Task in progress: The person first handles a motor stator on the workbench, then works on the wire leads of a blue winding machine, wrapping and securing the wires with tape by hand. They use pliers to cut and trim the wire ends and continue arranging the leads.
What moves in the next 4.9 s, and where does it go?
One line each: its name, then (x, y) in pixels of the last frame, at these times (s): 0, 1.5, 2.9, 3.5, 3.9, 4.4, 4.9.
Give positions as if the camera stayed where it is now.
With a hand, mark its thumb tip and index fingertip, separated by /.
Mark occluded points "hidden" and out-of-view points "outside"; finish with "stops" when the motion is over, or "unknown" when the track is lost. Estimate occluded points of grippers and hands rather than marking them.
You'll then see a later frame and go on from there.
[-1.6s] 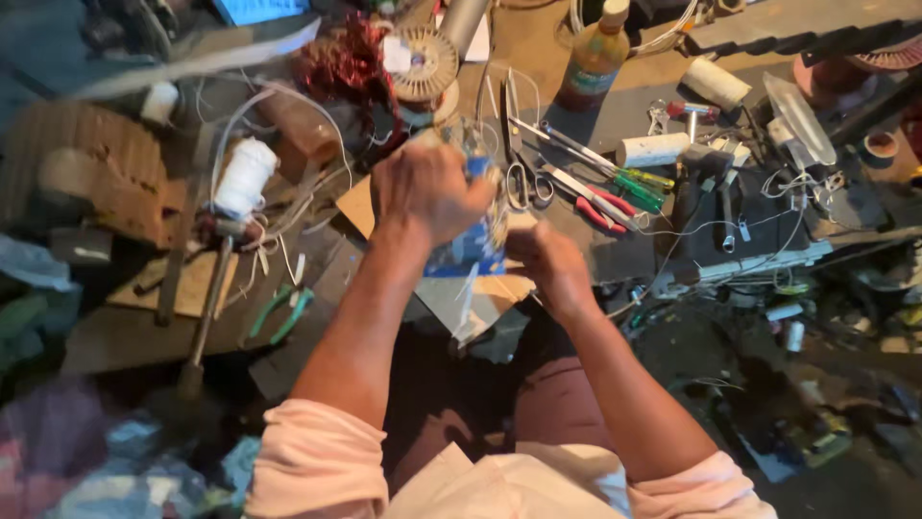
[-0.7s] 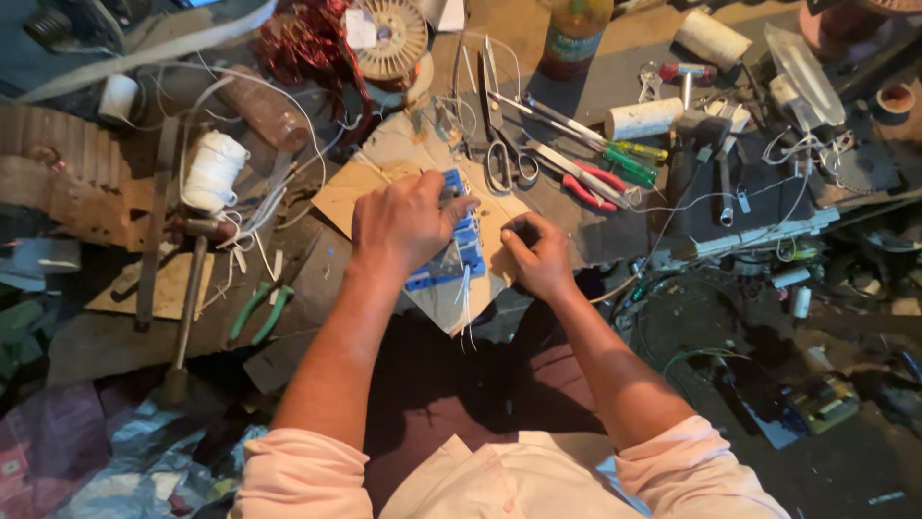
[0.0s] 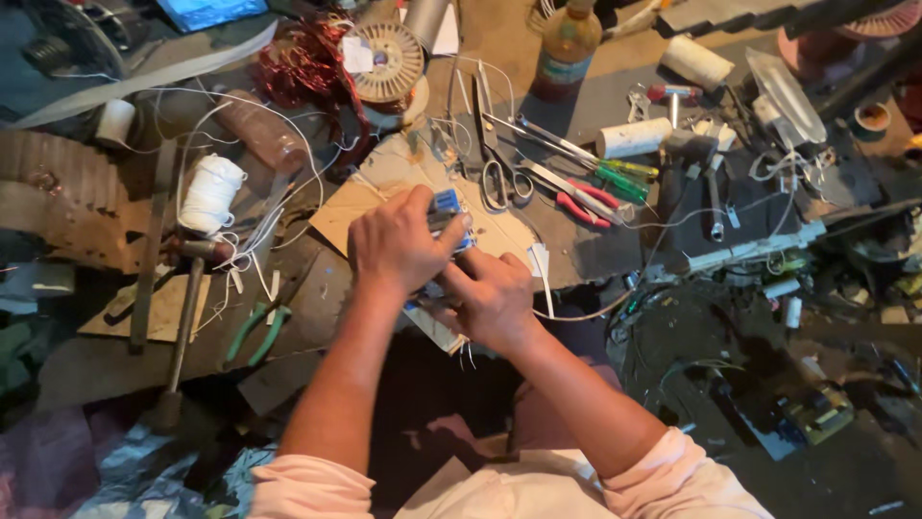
blue finned motor stator: (436, 245) (427, 253) (418, 247) (416, 247) (406, 247) stops
grey cylindrical capacitor with black lead: hidden (457, 279) (452, 271) (436, 276) stops
left hand: (469, 218)/(428, 207) (452, 219)/(415, 214) (442, 205)/(417, 199) (445, 205)/(419, 200) (385, 308)/(380, 304) (428, 350)/(429, 345) (427, 353)/(429, 343)
right hand: (434, 313)/(441, 271) (447, 302)/(464, 252) (469, 288)/(468, 257) (466, 284)/(463, 266) (487, 333)/(490, 324) (502, 332)/(506, 327) (569, 196)/(583, 187)

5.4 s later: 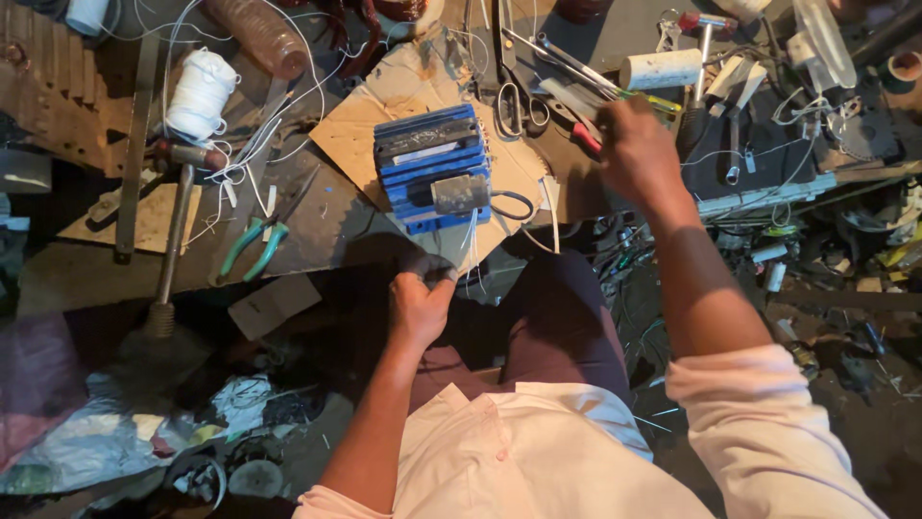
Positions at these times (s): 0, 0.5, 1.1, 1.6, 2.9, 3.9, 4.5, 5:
short flat steel blade: (583, 108) (483, 263) (479, 246) (479, 244) (523, 290) (484, 228) (483, 237) (510, 242)
left hand: (452, 274)/(448, 269) (457, 273)/(456, 268) (476, 265)/(475, 258) (456, 245)/(464, 248) (478, 227)/(485, 227) (481, 223)/(487, 233) stops
right hand: (604, 134)/(599, 112) (497, 282)/(481, 265) (481, 258)/(479, 225) (479, 251)/(481, 223) (516, 276)/(514, 243) (483, 248)/(489, 214) (493, 257)/(489, 215) (518, 266)/(514, 225)

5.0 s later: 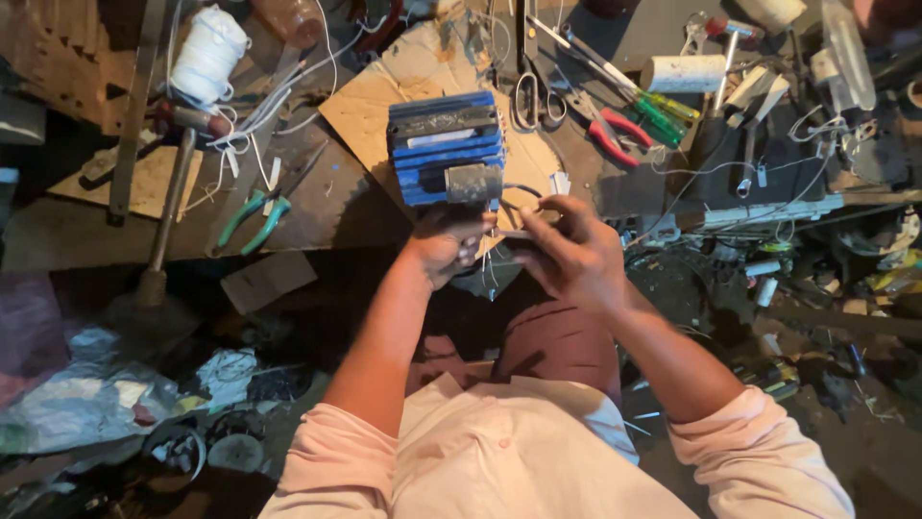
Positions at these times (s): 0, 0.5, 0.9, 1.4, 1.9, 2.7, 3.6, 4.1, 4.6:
short flat steel blade: (519, 235) (496, 306) (508, 276) (493, 240) (537, 253) (615, 251) (531, 272) (517, 266) (490, 224)
left hand: (492, 219)/(492, 222) (490, 217)/(495, 233) (489, 214)/(496, 228) (489, 211)/(495, 227) (495, 209)/(503, 220) (493, 204)/(502, 216) (480, 237)/(483, 213) (502, 219)/(513, 204) (500, 224)/(513, 202)
right hand: (523, 260)/(523, 218) (513, 317)/(498, 282) (513, 279)/(498, 252) (499, 255)/(495, 221) (540, 269)/(541, 244) (520, 250)/(507, 227) (533, 282)/(533, 259) (515, 274)/(527, 250) (498, 235)/(505, 221)

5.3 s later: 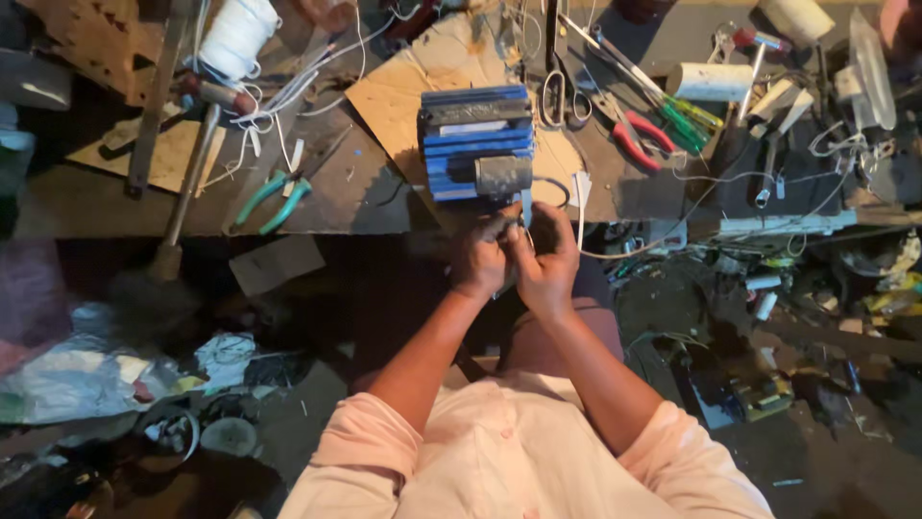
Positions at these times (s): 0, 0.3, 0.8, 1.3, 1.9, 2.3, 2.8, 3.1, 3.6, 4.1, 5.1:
short flat steel blade: (526, 213) (533, 249) (525, 210) (534, 230) (564, 262) (519, 220) (537, 225) (511, 221) (624, 214) (534, 275) (508, 228)
left hand: (513, 225)/(521, 201) (518, 225)/(532, 205) (510, 222)/(525, 199) (519, 227)/(530, 218) (522, 225)/(531, 218) (515, 222)/(518, 220) (514, 219)/(525, 210) (516, 223)/(526, 211) (512, 222)/(524, 210) (515, 221)/(525, 219) (508, 218)/(523, 208)
right hand: (514, 231)/(527, 210) (531, 247)/(542, 233) (516, 226)/(525, 211) (541, 246)/(535, 217) (556, 265)/(558, 248) (512, 231)/(518, 215) (526, 245)/(544, 216) (514, 238)/(518, 213) (532, 240)/(524, 217) (550, 280)/(545, 267) (511, 237)/(516, 214)

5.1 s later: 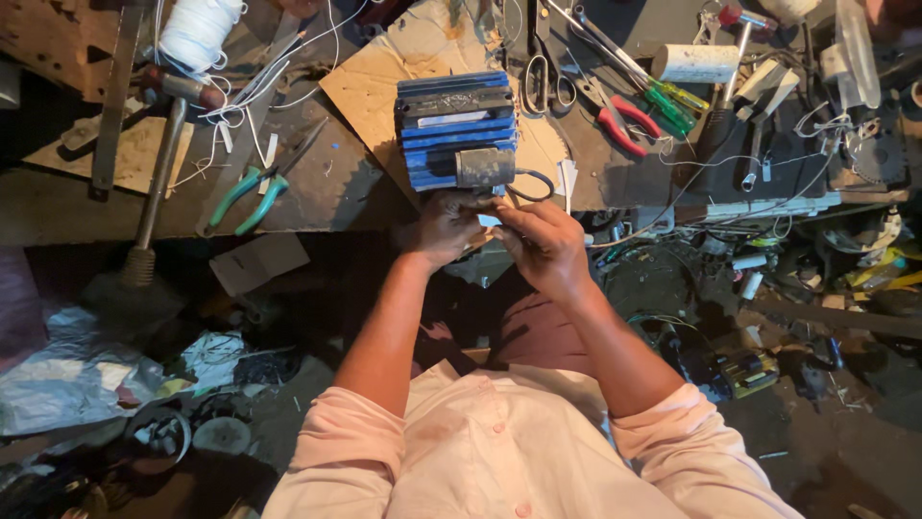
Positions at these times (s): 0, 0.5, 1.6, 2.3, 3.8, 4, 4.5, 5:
short flat steel blade: (493, 222) (526, 248) (507, 210) (507, 215) (496, 218) (508, 243) (503, 227) (541, 306)
right hand: (496, 231)/(500, 208) (527, 251)/(537, 228) (492, 224)/(506, 210) (503, 233)/(518, 209) (504, 231)/(504, 206) (516, 252)/(518, 231) (503, 240)/(507, 219) (529, 251)/(534, 237)

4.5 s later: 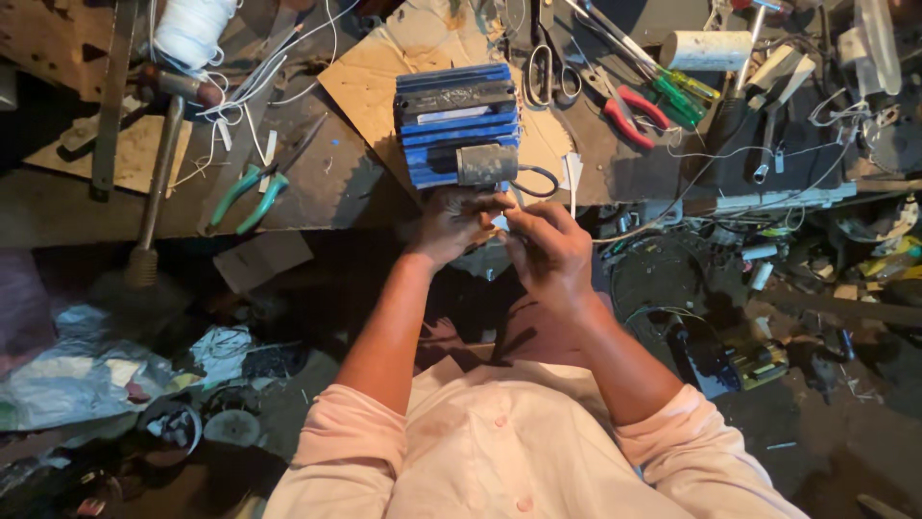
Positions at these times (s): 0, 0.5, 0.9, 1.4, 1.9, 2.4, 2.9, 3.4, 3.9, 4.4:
short flat steel blade: (504, 225) (544, 303) (537, 305) (553, 298) (628, 195) (610, 170) (629, 208) (554, 240) (508, 214) (529, 262)
right hand: (504, 238)/(508, 217) (531, 248)/(536, 233) (518, 253)/(526, 235) (547, 234)/(540, 214) (537, 228)/(516, 203) (526, 244)/(512, 238) (522, 238)/(520, 202) (538, 252)/(550, 230) (504, 223)/(513, 204) (530, 271)/(527, 259)

